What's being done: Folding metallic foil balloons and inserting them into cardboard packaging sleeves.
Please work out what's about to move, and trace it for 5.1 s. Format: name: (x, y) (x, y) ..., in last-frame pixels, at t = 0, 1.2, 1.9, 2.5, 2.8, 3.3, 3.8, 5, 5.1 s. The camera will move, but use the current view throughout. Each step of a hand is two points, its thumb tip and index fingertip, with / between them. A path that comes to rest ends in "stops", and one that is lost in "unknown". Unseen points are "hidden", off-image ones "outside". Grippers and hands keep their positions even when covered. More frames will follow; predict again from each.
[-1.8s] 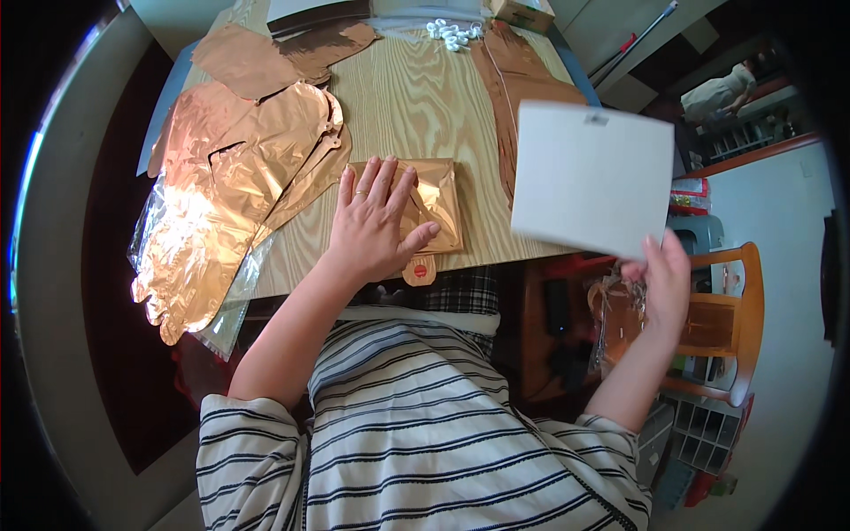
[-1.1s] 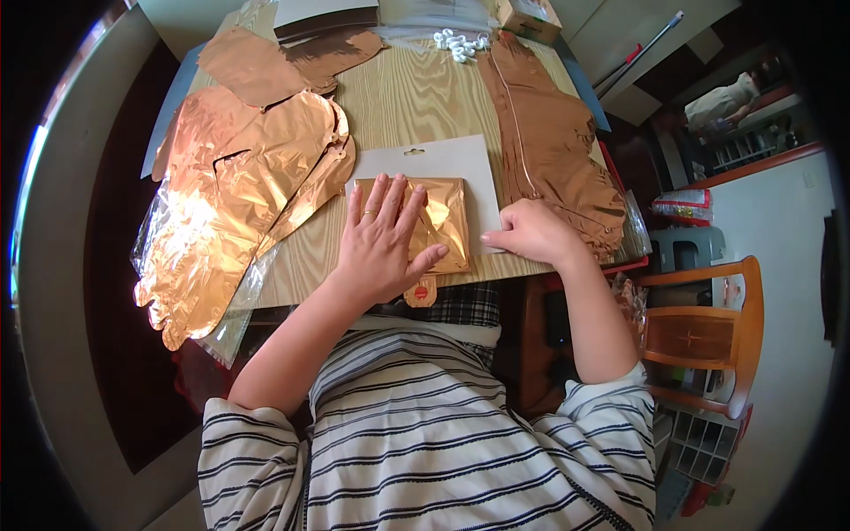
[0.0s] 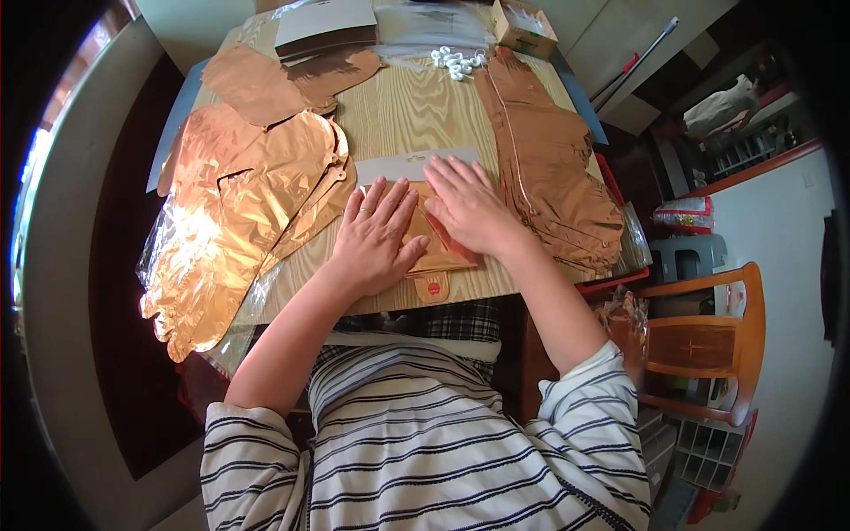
left hand: (424, 240)/(409, 191) (418, 247)/(416, 197) (415, 249)/(416, 198) (374, 277)/(391, 229) (384, 285)/(401, 261) (382, 260)/(398, 232) (393, 276)/(418, 212) (388, 258)/(404, 226) (391, 259)/(408, 225)
right hand: (431, 202)/(431, 165) (418, 233)/(427, 188) (425, 228)/(436, 180) (422, 236)/(432, 186) unknown

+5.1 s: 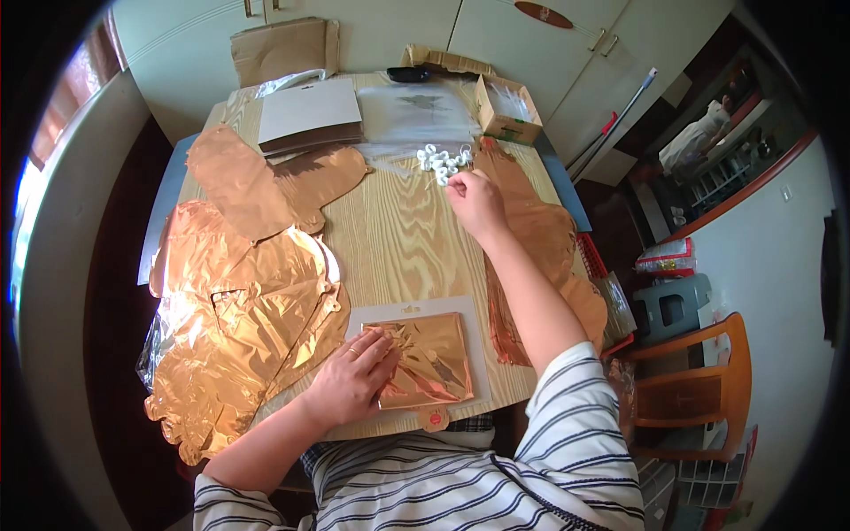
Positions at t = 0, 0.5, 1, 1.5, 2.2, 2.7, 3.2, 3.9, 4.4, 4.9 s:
gray cardboard backing card: (416, 361) (416, 361) (416, 361) (416, 361) (416, 361) (416, 361) (416, 361) (416, 361) (416, 361) (422, 380)
folded copper foil balloon: (418, 361) (417, 361) (417, 354) (418, 356) (417, 338) (415, 362) (409, 363) (408, 361) (410, 360) (427, 380)
small white ribbon coil: (450, 182) (449, 247) (438, 426) hidden hidden hidden hidden hidden hidden hidden
left hand: (385, 382)/(399, 352) (385, 383)/(396, 351) (380, 377)/(396, 344) (379, 361)/(394, 341) (385, 355)/(403, 331) (390, 369)/(405, 349) (379, 413)/(392, 344) (411, 390)/(387, 325) (416, 390)/(390, 323) (423, 404)/(399, 340)
right hand: (449, 188)/(452, 186) (457, 248)/(462, 248) (453, 425)/(456, 421) (441, 424)/(436, 384) (428, 345)/(441, 346) (488, 340)/(493, 327) (406, 357)/(424, 309) (407, 359)/(420, 309) (409, 355)/(423, 306) (471, 434)/(477, 441)

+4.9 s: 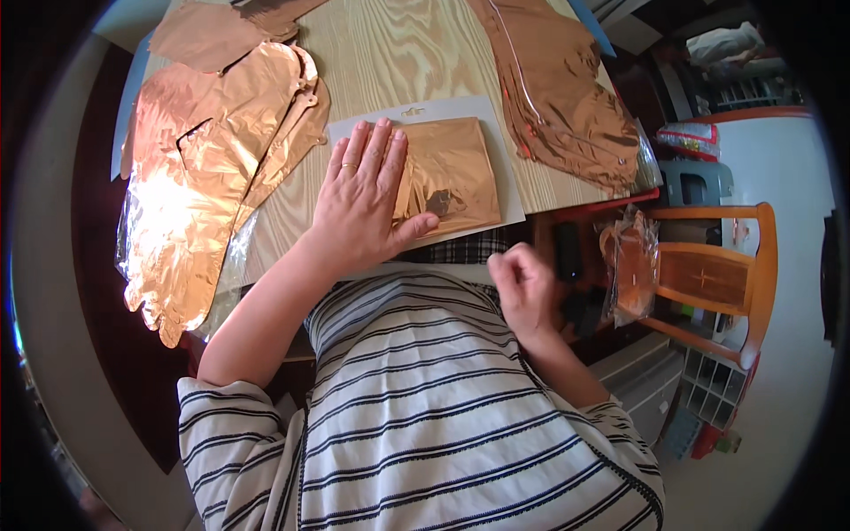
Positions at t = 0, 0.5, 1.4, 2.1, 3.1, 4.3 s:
gray cardboard backing card: (425, 174) (437, 197) (438, 184) (436, 201) (430, 200) (437, 198)
folded copper foil balloon: (432, 178) (445, 199) (441, 192) (440, 208) (433, 206) (442, 204)
left hand: (428, 211)/(394, 129) (442, 238)/(406, 156) (442, 238)/(401, 158) (443, 249)/(418, 167) (442, 249)/(405, 162) (443, 246)/(403, 161)
right hand: (490, 252)/(498, 264) (461, 237)/(444, 226) (459, 238)/(442, 230) (466, 241)/(444, 236) (446, 210)/(476, 149) (458, 235)/(434, 232)

